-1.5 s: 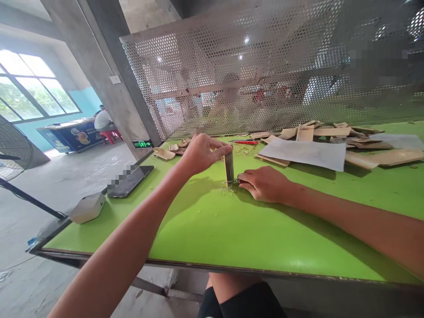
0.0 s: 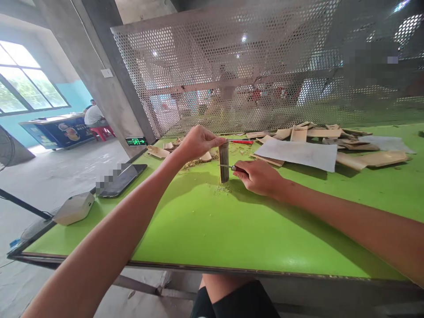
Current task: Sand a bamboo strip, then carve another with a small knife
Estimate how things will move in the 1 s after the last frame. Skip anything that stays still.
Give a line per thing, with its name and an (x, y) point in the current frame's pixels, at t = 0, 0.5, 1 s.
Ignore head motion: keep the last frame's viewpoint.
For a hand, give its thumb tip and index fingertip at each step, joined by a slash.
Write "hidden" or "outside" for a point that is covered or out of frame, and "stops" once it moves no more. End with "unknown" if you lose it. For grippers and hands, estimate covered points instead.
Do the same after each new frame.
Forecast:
small carving knife: (233, 168) (235, 166) (232, 176)
right hand: (235, 172)/(238, 175) (235, 173)/(238, 173) (232, 181)/(236, 182)

